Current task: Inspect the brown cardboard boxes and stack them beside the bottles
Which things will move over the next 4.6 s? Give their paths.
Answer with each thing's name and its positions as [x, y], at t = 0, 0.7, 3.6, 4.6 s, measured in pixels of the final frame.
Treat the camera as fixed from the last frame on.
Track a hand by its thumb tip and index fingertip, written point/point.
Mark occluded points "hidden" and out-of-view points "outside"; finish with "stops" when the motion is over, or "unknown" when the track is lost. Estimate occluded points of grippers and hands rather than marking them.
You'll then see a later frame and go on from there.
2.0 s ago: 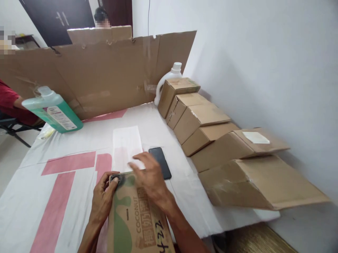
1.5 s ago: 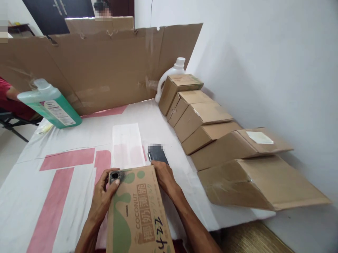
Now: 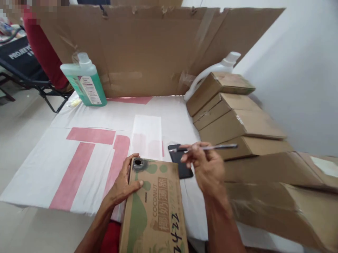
green-printed coconut cardboard box: [154, 207] [160, 205] [160, 211] [139, 219]
black smartphone: [180, 162] [179, 155] [185, 159] [179, 162]
black and clear pen: [205, 148] [168, 157] stops
left hand: [142, 181]/[137, 155] [141, 179]/[133, 156] [142, 178]/[136, 155] [86, 195]/[108, 178]
right hand: [188, 145]/[189, 148] [176, 163]/[182, 156] [187, 154]/[183, 158] [195, 211]/[163, 183]

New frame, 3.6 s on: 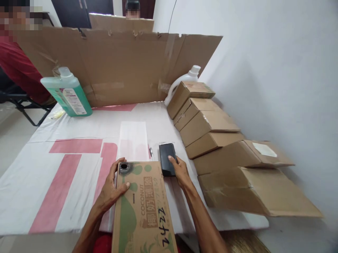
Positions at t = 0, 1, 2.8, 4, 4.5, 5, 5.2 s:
green-printed coconut cardboard box: [144, 208] [125, 209] [54, 109] stops
plain brown cardboard box: [256, 193] [256, 193] [256, 193] [114, 160] [124, 152] [134, 155] [128, 142]
left hand: [128, 181]/[122, 160] [71, 206]/[95, 187] [176, 189]/[171, 164] [118, 194]/[105, 175] [123, 184]/[112, 152] [109, 156]/[112, 132] [106, 138]/[111, 127]
right hand: [169, 154]/[167, 158] [172, 201]/[148, 182] unknown

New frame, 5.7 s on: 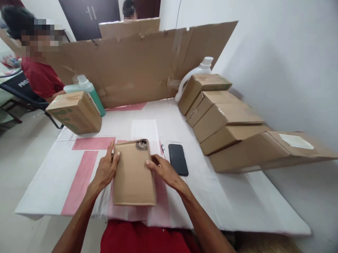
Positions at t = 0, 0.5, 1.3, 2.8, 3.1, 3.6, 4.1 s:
plain brown cardboard box: [134, 173] [143, 200] [146, 201] [145, 202] stops
black and clear pen: [164, 152] [164, 152] [164, 152] [176, 162] [179, 169] [184, 150] [166, 161]
left hand: [119, 151]/[116, 142] [132, 164]/[127, 153] [154, 164]/[154, 163] [157, 178]/[148, 158] stops
right hand: [146, 160]/[147, 162] [160, 166]/[157, 160] [159, 163]/[153, 162] [172, 159]/[166, 157] [163, 164]/[162, 164] [170, 154]/[173, 157] [170, 161]/[176, 159]

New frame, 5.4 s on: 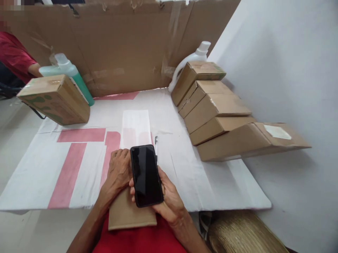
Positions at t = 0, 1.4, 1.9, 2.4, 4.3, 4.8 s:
plain brown cardboard box: [128, 204] [133, 194] [133, 190] [128, 190] [42, 124] [42, 124]
black smartphone: [146, 176] [172, 151] [167, 154] stops
left hand: [132, 160]/[135, 161] [145, 167]/[137, 150] [105, 168]/[100, 154] [90, 182]/[104, 169] [135, 165]/[120, 146] [230, 166]/[215, 142]
right hand: [154, 164]/[134, 175] [175, 145]/[173, 153] [167, 161]/[170, 151] [165, 208]/[149, 166] [230, 167]/[237, 162] [254, 160]/[235, 151]

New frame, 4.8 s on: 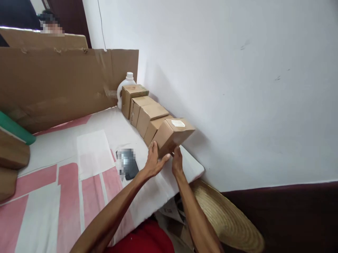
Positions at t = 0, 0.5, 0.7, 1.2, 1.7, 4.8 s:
narrow cardboard box with white label: [172, 136] [79, 167] [61, 180] [82, 166] [84, 160] [95, 222]
left hand: [167, 155]/[156, 141] [93, 211]/[65, 202] [91, 211]/[67, 200] [96, 193]/[80, 172] [77, 170]/[71, 153] [87, 178]/[91, 173]
right hand: [178, 145]/[170, 142] [94, 167]/[87, 165] [82, 169]/[75, 169] [104, 166]/[95, 164] [104, 167]/[102, 149] unknown

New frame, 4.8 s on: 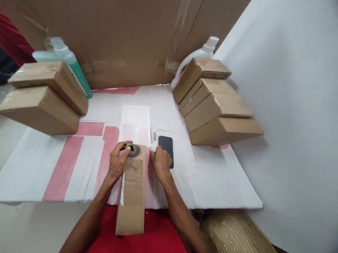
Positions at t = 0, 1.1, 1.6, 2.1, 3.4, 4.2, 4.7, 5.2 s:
narrow cardboard box with white label: [132, 190] [131, 191] [133, 190] [134, 187] [134, 200] [135, 185] [134, 189] [129, 184]
black smartphone: [166, 148] [166, 148] [166, 148] [166, 150] [141, 152] [174, 149] [167, 149] [167, 151]
black and clear pen: [155, 142] [167, 134] [152, 148] stops
left hand: [129, 147]/[132, 143] [134, 163]/[129, 142] [134, 159]/[129, 142] [133, 158]/[129, 142] [133, 156]/[128, 141] [133, 157]/[128, 141] [131, 157]/[126, 139] [109, 187]/[117, 173]

